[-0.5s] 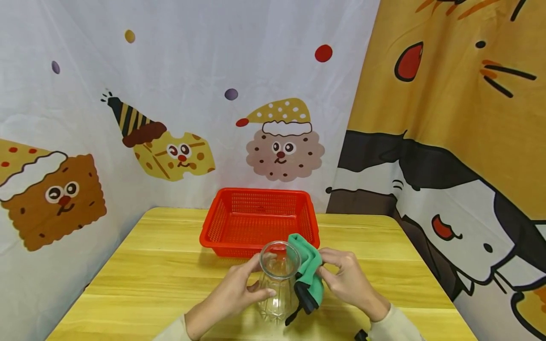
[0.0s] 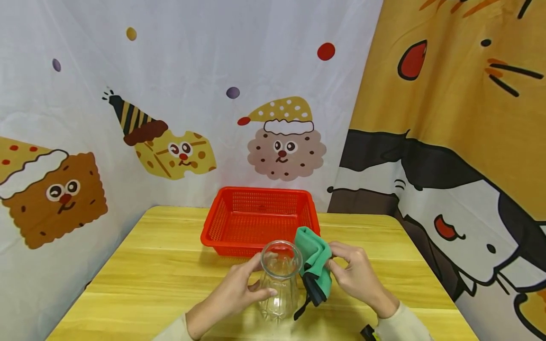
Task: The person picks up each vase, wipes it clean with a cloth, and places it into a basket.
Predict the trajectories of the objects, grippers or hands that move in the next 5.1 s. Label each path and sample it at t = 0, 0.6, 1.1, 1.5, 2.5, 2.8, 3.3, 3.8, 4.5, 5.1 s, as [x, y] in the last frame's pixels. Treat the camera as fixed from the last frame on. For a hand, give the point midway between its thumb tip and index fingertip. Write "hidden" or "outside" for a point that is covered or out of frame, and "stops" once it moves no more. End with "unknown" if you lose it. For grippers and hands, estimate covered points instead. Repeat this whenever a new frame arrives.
green cloth with black trim: [314, 266] [321, 258] [331, 253] [344, 244] [357, 243] [354, 247] [351, 252] [351, 252] [360, 252] [360, 252]
right hand: [322, 259] [332, 249] [344, 240] [356, 235] [362, 236] [356, 239] [346, 250] [345, 251] [328, 230] [305, 225]

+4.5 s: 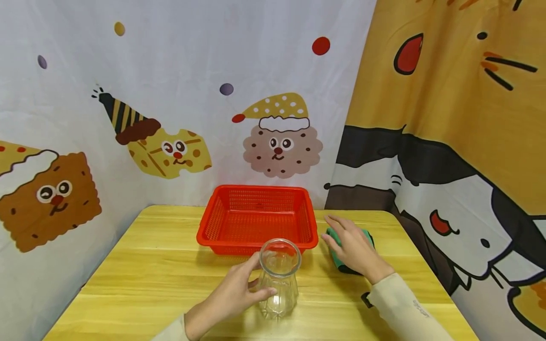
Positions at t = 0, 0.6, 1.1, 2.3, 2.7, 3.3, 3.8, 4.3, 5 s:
clear glass vase: [278, 278] [279, 280] [279, 279] [280, 279] [276, 273] [268, 265] [261, 254] [258, 235] [256, 213]
left hand: [279, 274] [279, 273] [280, 274] [286, 271] [281, 275] [273, 265] [268, 254] [266, 235] [263, 212]
right hand: [325, 227] [302, 222] stops

